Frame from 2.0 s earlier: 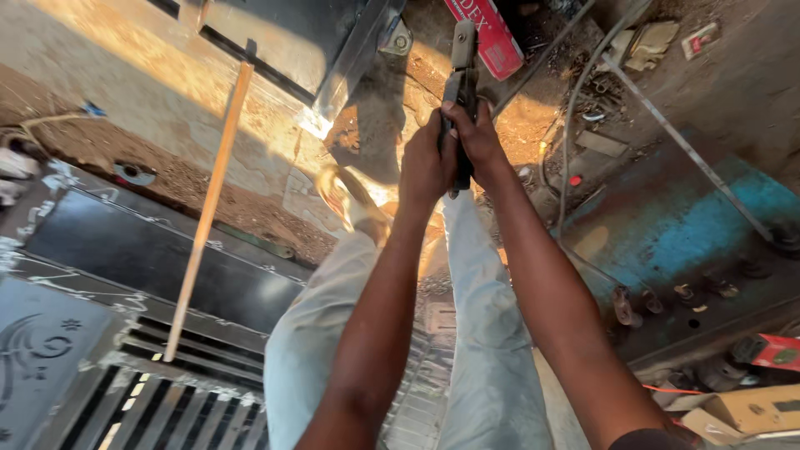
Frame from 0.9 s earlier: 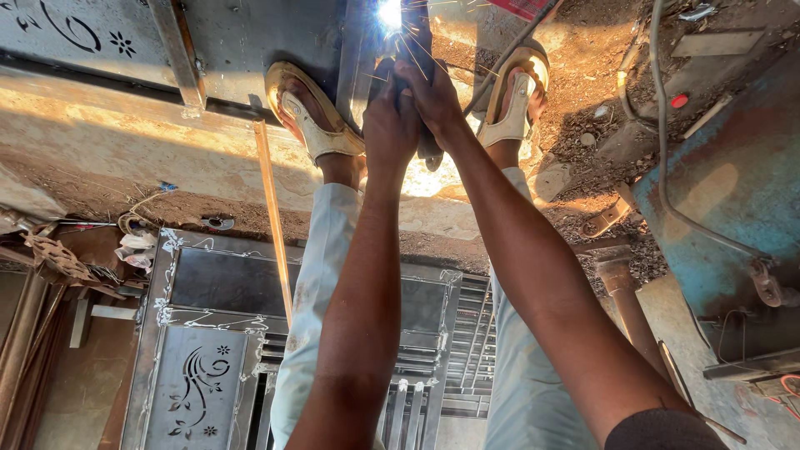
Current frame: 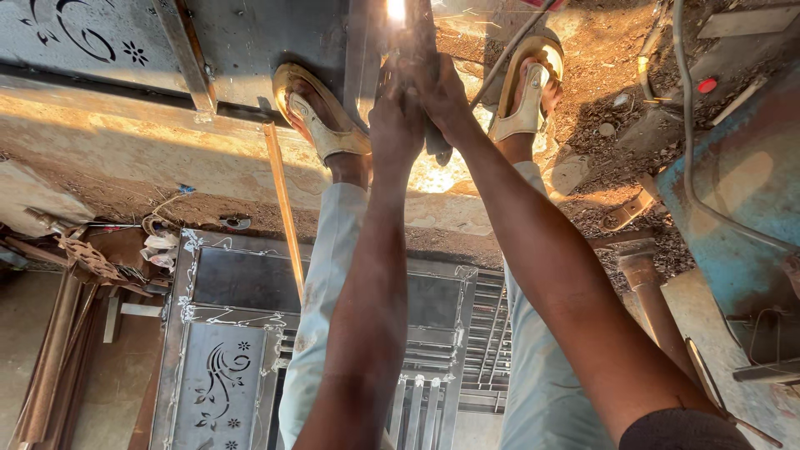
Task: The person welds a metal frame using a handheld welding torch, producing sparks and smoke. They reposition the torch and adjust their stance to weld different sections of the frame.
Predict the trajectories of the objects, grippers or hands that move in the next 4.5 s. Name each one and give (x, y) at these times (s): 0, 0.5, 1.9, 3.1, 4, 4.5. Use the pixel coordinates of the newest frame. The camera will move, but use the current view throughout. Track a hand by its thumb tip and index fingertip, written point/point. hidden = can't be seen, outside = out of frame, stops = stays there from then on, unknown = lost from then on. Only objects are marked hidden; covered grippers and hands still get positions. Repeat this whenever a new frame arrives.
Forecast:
black welding electrode holder: (422, 63) (429, 71) (455, 71) (469, 79) (448, 120) (454, 75)
left hand: (414, 95)/(409, 75) (415, 86)/(414, 73) (421, 165)/(420, 152) (452, 158)/(448, 147) (471, 141)/(469, 124) (474, 77)/(477, 58)
right hand: (406, 68)/(413, 61) (439, 65)/(417, 53) (445, 102)/(476, 81) (457, 100)/(475, 92) (474, 133)/(472, 115) (450, 98)/(450, 73)

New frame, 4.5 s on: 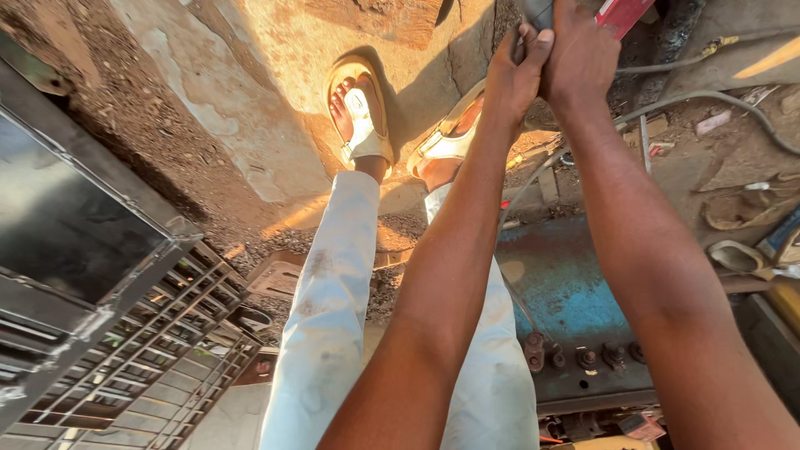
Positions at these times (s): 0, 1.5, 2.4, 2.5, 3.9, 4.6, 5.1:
black welding electrode holder: (538, 13) (549, 10) (555, 4) (558, 5) (519, 63) (480, 66) (459, 64)
left hand: (546, 37)/(531, 28) (567, 28)/(541, 15) (575, 13)/(547, 4) (575, 7)/outside (526, 92)/(517, 67) (447, 101)/(445, 93) (427, 107)/(428, 102)
right hand: (528, 25)/(564, 5) (549, 18)/outside (568, 8)/outside (565, 6)/outside (513, 56)/(546, 45) (485, 9)/(492, 23) (468, 4)/(476, 18)

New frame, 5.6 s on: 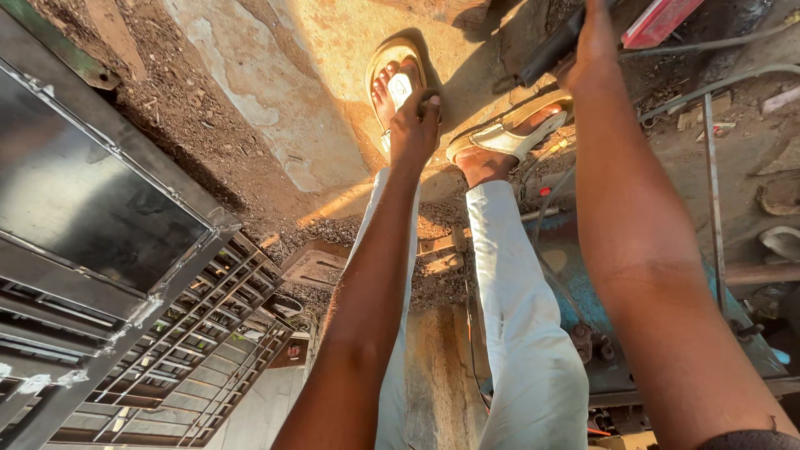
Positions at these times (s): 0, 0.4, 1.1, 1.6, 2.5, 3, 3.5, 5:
black welding electrode holder: (560, 44) (560, 8) stops
red welding electrode box: (660, 21) (660, 21) (660, 21) (677, 18) (370, 22) hidden hidden outside
left hand: (437, 100)/(437, 95) (448, 117)/(446, 112) (454, 126)/(450, 122) (482, 134)/(476, 129) (358, 122)/(339, 102) (368, 131)/(357, 117) (374, 134)/(367, 123) (321, 374)/(317, 346)
right hand: outside/(572, 17) (540, 57)/(572, 46) unknown

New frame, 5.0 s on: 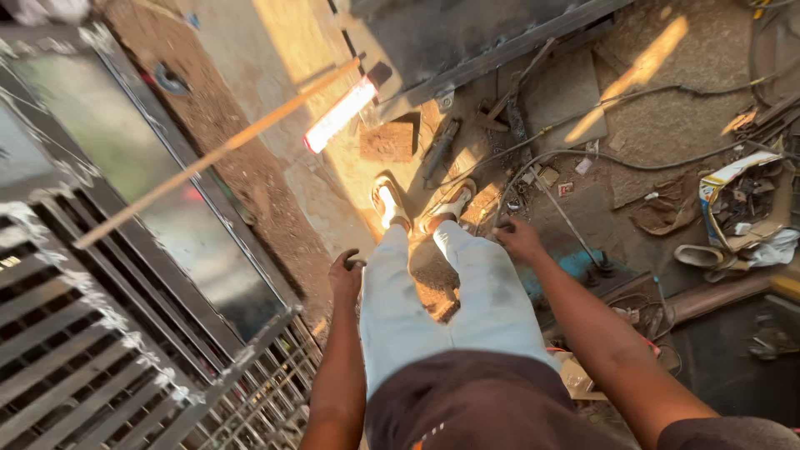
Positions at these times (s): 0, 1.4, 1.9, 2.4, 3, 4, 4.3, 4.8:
left hand: (360, 264)/(357, 250) (375, 277)/(370, 260) (360, 269)/(355, 253) (330, 244)/(324, 226) (340, 268)/(337, 250) (341, 248)/(341, 230) (344, 250)/(346, 232) (344, 255)/(345, 238)
right hand: (489, 230)/(493, 228) (556, 266)/(554, 268) (566, 261)/(561, 272) (543, 248)/(534, 262) (544, 250)/(534, 260) (517, 276)/(520, 277) (513, 278)/(519, 276) (520, 272)/(528, 270)

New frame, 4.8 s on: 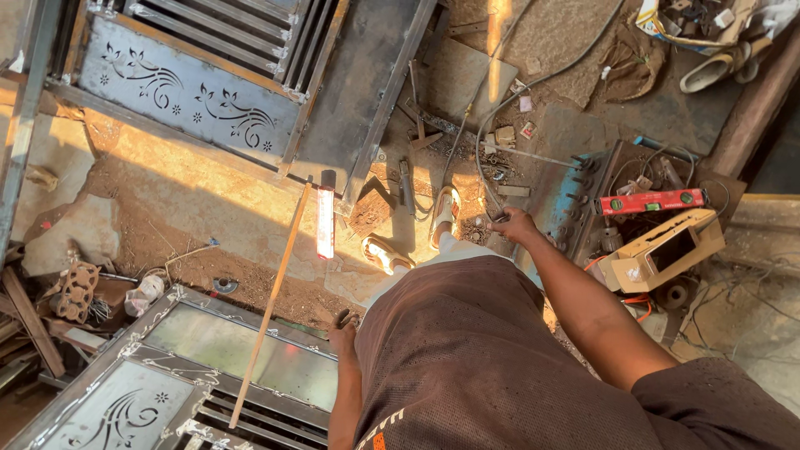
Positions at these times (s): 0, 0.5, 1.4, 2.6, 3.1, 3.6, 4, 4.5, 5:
black welding electrode holder: (406, 184) (406, 184) (406, 184) (406, 184) (405, 193) (404, 182) (398, 164) (414, 148) (430, 149)
left hand: (355, 310)/(349, 299) (357, 314)/(349, 304) (381, 348)/(385, 337) (375, 392)/(374, 388) unknown
right hand: (484, 227)/(493, 220) (482, 221)/(489, 213) (486, 226)/(494, 224) (461, 215)/(468, 207) (416, 206)/(428, 195) (412, 198)/(423, 191) (412, 183)/(422, 180) (433, 174)/(440, 177) (454, 177)/(451, 183)

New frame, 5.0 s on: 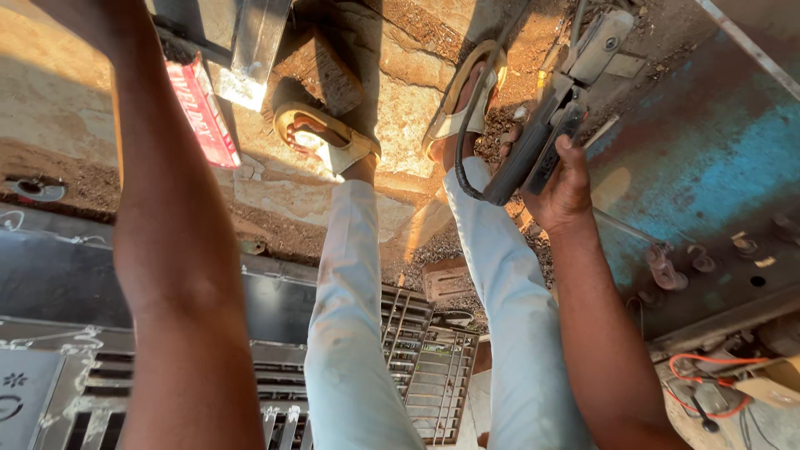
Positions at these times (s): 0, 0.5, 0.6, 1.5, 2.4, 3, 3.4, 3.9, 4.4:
black welding electrode holder: (556, 112) outside hidden hidden hidden hidden hidden hidden hidden
left hand: outside outside/(190, 400) outside unknown
right hand: (565, 140)/(534, 119) outside outside unknown

